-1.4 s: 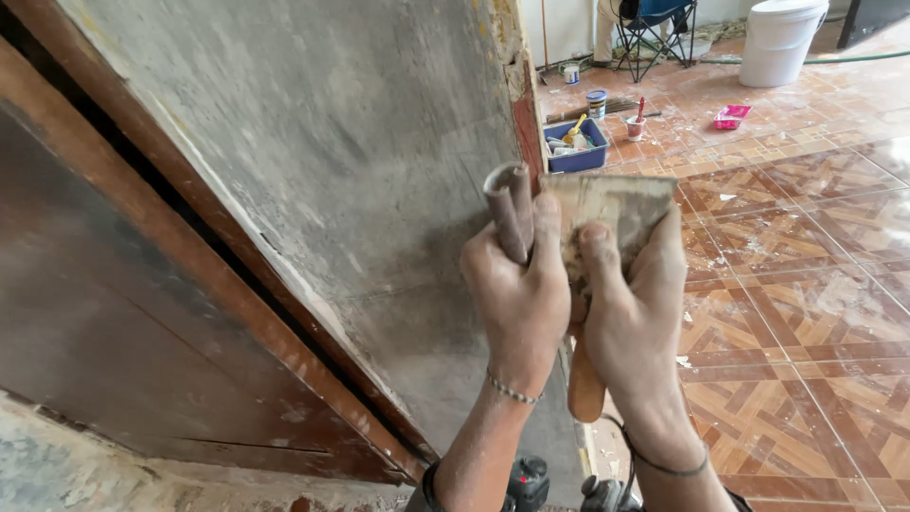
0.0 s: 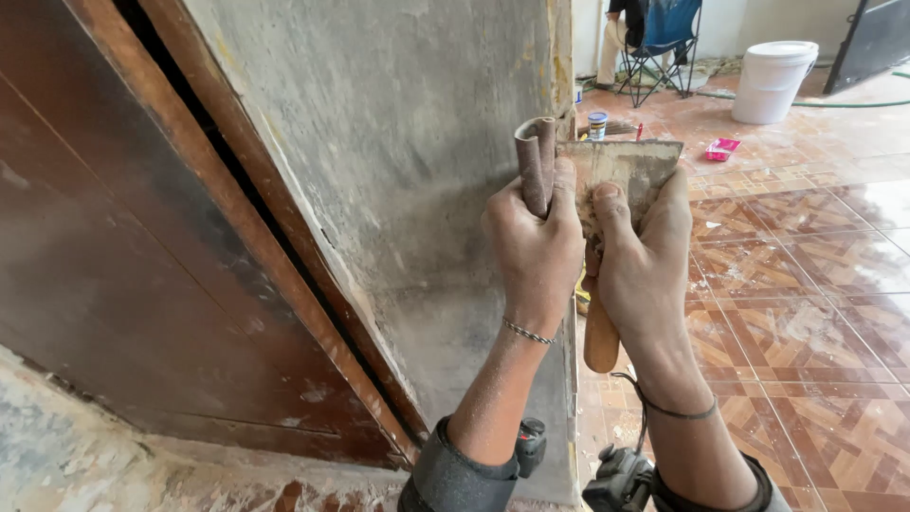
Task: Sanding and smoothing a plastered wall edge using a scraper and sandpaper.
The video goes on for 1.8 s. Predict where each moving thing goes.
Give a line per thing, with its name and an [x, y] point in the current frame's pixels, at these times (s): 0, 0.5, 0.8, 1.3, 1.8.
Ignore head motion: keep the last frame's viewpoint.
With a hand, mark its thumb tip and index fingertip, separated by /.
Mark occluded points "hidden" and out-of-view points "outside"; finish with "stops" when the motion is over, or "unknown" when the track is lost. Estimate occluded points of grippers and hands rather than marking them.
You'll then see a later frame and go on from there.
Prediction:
metal scraper with wooden handle: [616, 213] [612, 208] [602, 214] stops
rolled brown sandpaper: [536, 165] [529, 162] [530, 164] [520, 173] [524, 177]
left hand: [567, 166]/[560, 224] [561, 167]/[555, 223] [556, 166]/[551, 220] [546, 167]/[548, 217] [546, 167]/[548, 216]
right hand: [604, 190]/[618, 183] [600, 186]/[617, 180] [592, 189]/[609, 187] [586, 183]/[610, 165] [586, 184]/[607, 176]

